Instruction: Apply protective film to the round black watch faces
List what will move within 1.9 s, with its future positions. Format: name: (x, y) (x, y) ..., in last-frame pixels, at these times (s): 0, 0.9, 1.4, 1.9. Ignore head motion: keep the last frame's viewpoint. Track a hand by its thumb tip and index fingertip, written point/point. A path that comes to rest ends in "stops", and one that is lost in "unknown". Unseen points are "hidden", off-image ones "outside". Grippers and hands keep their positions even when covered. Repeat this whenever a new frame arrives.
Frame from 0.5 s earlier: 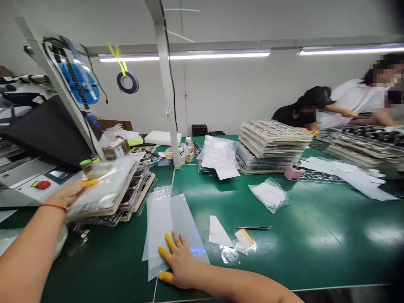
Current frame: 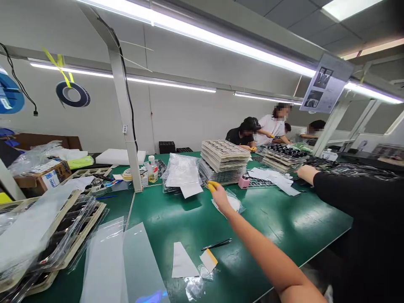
right hand: (209, 185)/(207, 181) (195, 257)/(193, 236) (187, 243)/(187, 233) (189, 239)/(189, 236)

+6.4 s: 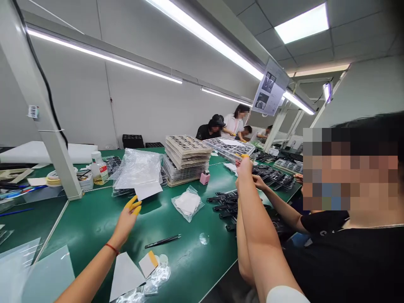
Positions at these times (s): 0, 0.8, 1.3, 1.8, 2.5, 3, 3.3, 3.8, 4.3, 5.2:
clear plastic tray of black watch faces: (230, 148) (44, 231) outside (72, 285) (95, 283) (100, 281) (102, 279) (103, 275) stops
white paper slip: (231, 143) (53, 193) (24, 257) (86, 245) (103, 253) (107, 251) (110, 248) (109, 250) (114, 248) (112, 247)
left hand: (144, 206)/(140, 198) outside unknown
right hand: (245, 152)/(242, 153) (77, 260)/(89, 243) (92, 251)/(90, 255) (121, 264)/(125, 264) (128, 268)/(135, 264) (129, 266)/(136, 263) (130, 265)/(138, 261) (130, 264)/(136, 262) (129, 266)/(138, 262) (131, 267)/(135, 263)

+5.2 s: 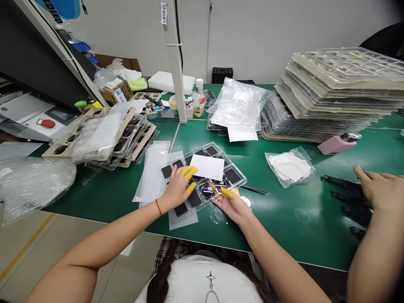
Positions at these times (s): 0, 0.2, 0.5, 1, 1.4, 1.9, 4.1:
white paper slip: (207, 167) (210, 168) (207, 167) (209, 187) (205, 187) (205, 166) hidden
left hand: (192, 181)/(197, 169) (201, 179)/(204, 164) (204, 166)/(206, 153) (199, 188)/(203, 187) (193, 187)/(198, 187) (222, 201)/(227, 188) (79, 194)/(81, 185)

